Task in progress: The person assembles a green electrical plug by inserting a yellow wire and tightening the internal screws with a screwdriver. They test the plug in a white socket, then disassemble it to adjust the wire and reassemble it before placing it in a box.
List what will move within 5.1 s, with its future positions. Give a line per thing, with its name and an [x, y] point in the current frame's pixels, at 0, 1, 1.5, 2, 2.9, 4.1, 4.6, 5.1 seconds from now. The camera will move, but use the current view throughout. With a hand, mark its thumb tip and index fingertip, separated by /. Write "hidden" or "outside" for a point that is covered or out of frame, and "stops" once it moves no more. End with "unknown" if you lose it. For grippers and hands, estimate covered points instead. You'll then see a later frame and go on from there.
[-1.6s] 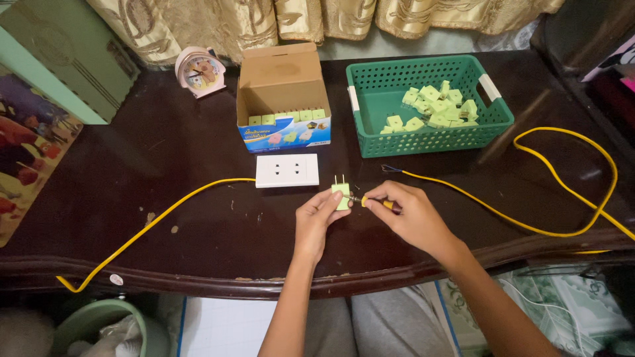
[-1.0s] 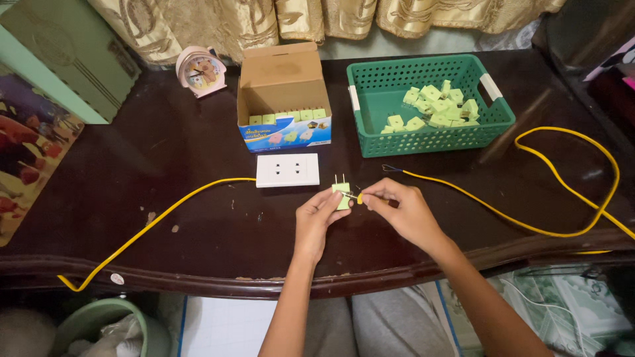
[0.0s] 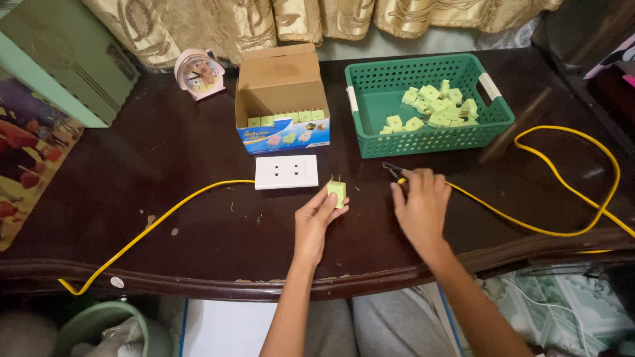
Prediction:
light green two-pin plug: [336, 193] [337, 186] [328, 182] [332, 185] [339, 189] [334, 188] [338, 189] [339, 191]
screwdriver with maroon and yellow handle: [405, 184] [406, 190] [406, 190] [406, 190] [406, 190] [365, 209] stops
right hand: [394, 187]/[405, 177] [352, 195]/[341, 186] [357, 189]/[361, 188] [339, 188]/[341, 190] [345, 188]/[351, 182] [356, 213]/[360, 201] [362, 203]/[360, 201] [356, 210]/[362, 201]

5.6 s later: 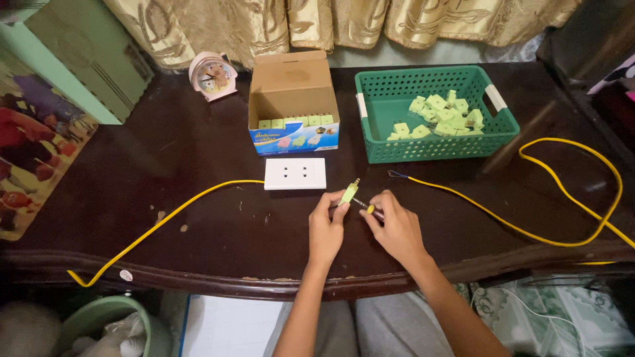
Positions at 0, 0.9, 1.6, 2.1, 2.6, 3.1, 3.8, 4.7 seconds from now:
right hand: [364, 214]/[374, 202] [361, 214]/[367, 194] [364, 205]/[366, 200] [362, 212]/[370, 202] [362, 217]/[370, 200] [364, 205]/[365, 198] [364, 207]/[366, 201] [366, 203]/[360, 223]

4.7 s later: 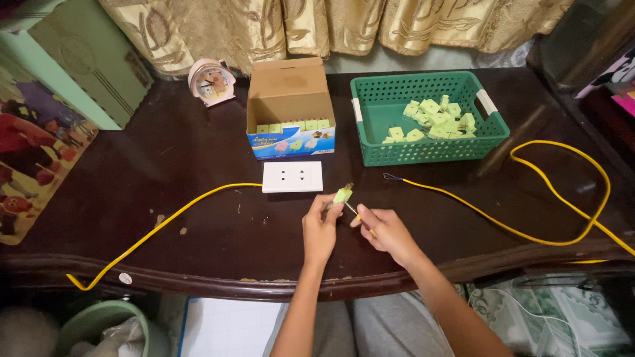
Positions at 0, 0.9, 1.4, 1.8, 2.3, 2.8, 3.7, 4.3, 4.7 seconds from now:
light green two-pin plug: [342, 195] [340, 195] [343, 197] [339, 194] [330, 197] [334, 203] [280, 94] [306, 108] hidden
screwdriver with maroon and yellow handle: [364, 223] [362, 229] [364, 226] [360, 228] [399, 195] [388, 199] stops
left hand: [339, 205]/[339, 197] [336, 204]/[336, 196] [339, 206]/[340, 197] [335, 204]/[334, 195] [325, 202]/[320, 188] [334, 205]/[325, 195] [291, 112]/[275, 84] [312, 124]/[303, 104] [293, 133]/[281, 126]
right hand: [361, 206]/[355, 226] [352, 210]/[346, 224] [360, 207]/[359, 226] [359, 204]/[347, 225] [386, 190]/[393, 192] [377, 198]/[386, 197] stops

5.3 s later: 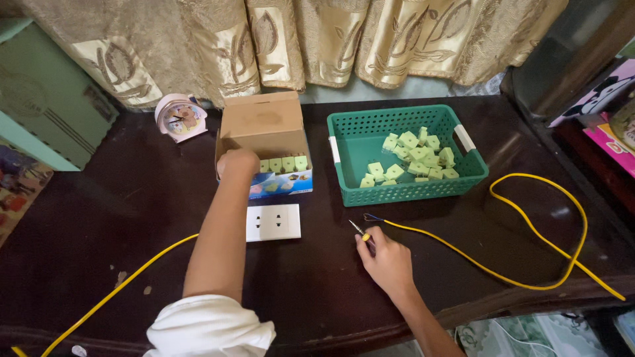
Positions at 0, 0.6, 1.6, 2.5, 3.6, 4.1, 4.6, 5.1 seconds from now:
left hand: [251, 164]/[241, 165] [243, 163]/[244, 163] [246, 162]/[244, 166] [251, 171]/[254, 173] [253, 168]/[263, 172] stops

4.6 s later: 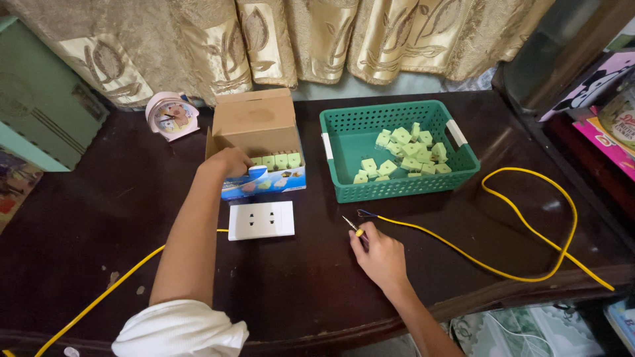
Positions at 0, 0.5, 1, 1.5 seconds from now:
left hand: [241, 171]/[254, 174] [243, 170]/[254, 172] [246, 161]/[257, 163] [244, 187]/[248, 182]

